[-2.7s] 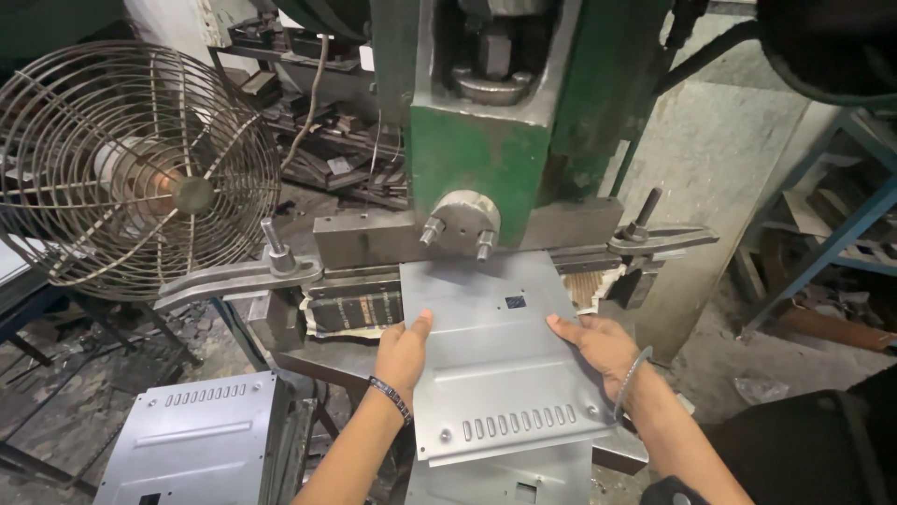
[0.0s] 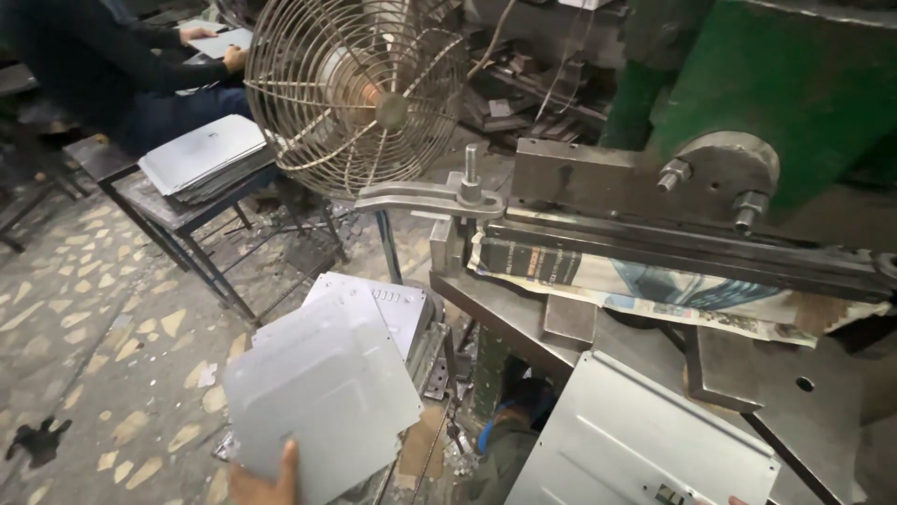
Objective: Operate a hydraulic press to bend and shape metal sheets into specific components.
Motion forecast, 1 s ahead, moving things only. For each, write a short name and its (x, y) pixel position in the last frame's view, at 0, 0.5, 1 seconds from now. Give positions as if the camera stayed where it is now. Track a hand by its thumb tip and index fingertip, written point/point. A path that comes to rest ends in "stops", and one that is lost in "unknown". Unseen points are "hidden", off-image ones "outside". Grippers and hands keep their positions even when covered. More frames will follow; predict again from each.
flat vented metal sheet: (322, 400) (398, 364) (755, 372)
left hand: (298, 438)/(226, 454) (299, 402)/(290, 394) (619, 333)/(628, 334)

